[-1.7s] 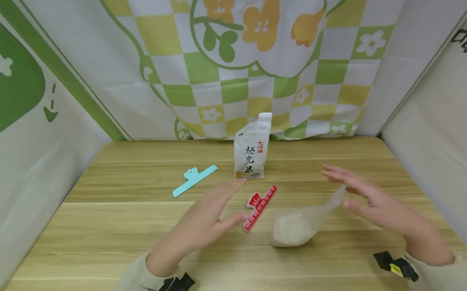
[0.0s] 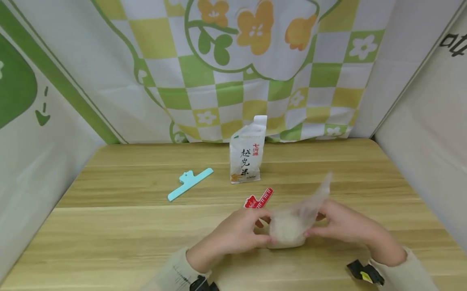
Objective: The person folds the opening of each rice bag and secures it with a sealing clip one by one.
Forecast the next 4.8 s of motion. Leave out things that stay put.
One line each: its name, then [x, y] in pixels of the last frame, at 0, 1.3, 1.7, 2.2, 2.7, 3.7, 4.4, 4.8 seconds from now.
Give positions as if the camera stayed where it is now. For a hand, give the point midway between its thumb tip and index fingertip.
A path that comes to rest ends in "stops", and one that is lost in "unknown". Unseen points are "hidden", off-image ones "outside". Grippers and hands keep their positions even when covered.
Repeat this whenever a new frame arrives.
clear plastic bag of rice: [293, 223] [299, 197] [300, 189] stops
left hand: [269, 229] [277, 201] [278, 192] [281, 189] [281, 184] [287, 180] stops
right hand: [291, 226] [298, 200] [299, 189] [301, 186] [306, 183] [309, 169] stops

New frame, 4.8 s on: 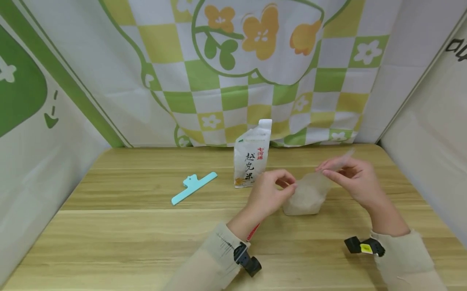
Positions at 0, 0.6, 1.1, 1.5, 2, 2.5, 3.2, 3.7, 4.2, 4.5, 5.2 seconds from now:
left hand: [288, 183] [287, 183] [287, 186] [288, 188] [290, 188] [292, 187] [301, 181] [301, 181] [298, 181] [306, 175] [308, 176]
right hand: [315, 173] [314, 171] [316, 171] [318, 174] [317, 180] [313, 177] [315, 178] [311, 173] [316, 171] [316, 170] [323, 168]

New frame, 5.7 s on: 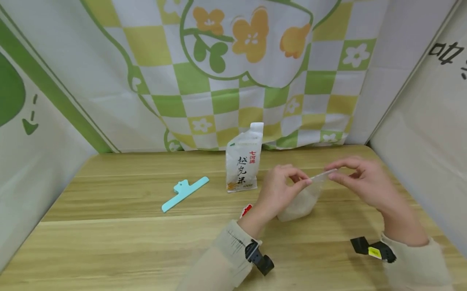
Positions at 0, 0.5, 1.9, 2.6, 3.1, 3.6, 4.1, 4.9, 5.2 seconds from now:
red and white sealing clip: [247, 210] [247, 210] [247, 210] [247, 210] [247, 210] [247, 210] [247, 210] [247, 210] [258, 220]
left hand: [303, 181] [305, 180] [291, 190] [286, 192] [285, 187] [281, 188] [250, 193] [243, 208] [241, 209]
right hand: [317, 171] [310, 175] [304, 179] stops

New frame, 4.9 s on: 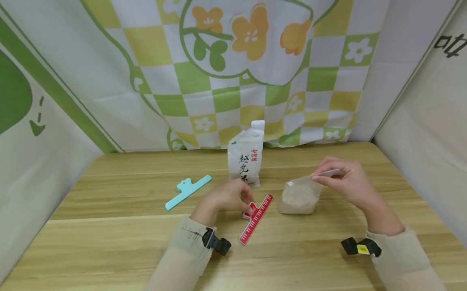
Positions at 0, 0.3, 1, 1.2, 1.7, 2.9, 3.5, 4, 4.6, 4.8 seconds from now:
red and white sealing clip: [256, 217] [255, 217] [252, 217] [252, 216] [251, 214] [258, 187] [264, 186] [269, 187] [274, 186] [275, 185]
left hand: [245, 206] [243, 207] [246, 204] [246, 206] [246, 205] [248, 184] [252, 182] [257, 184] [262, 182] [263, 182]

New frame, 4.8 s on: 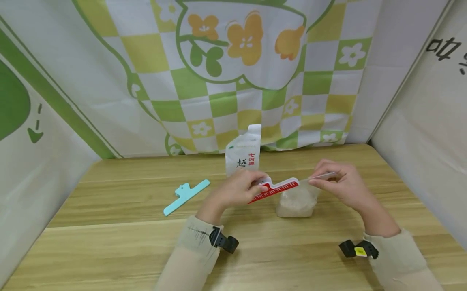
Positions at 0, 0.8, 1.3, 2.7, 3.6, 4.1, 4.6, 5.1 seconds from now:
clear plastic bag of rice: [298, 200] [298, 200] [297, 200] [297, 200] [302, 199] [303, 199] [304, 198] [310, 196]
red and white sealing clip: [273, 189] [280, 187] [282, 186] [286, 185] [301, 180] [308, 178] [312, 175] [319, 172]
left hand: [261, 186] [267, 184] [270, 182] [275, 181] [285, 178] [291, 175] [296, 172] [304, 170]
right hand: [302, 181] [301, 182] [302, 182] [315, 178] [313, 179] [311, 178] [313, 176] [319, 172]

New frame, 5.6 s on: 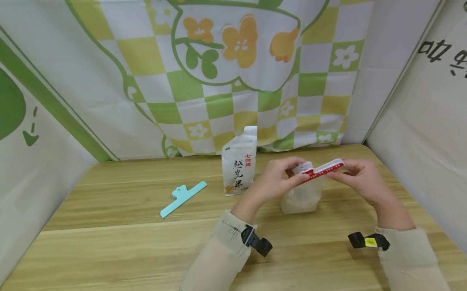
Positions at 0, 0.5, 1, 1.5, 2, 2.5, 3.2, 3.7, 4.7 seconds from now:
clear plastic bag of rice: [304, 196] [301, 197] [301, 198] [298, 200] [286, 200] stops
left hand: [301, 171] [295, 172] [286, 169] [253, 154] [220, 141] [213, 138] [216, 146] [218, 150] [219, 158]
right hand: [318, 172] [320, 171] [323, 165] [324, 160] [323, 148] [298, 134] [252, 127] [244, 131] [239, 144]

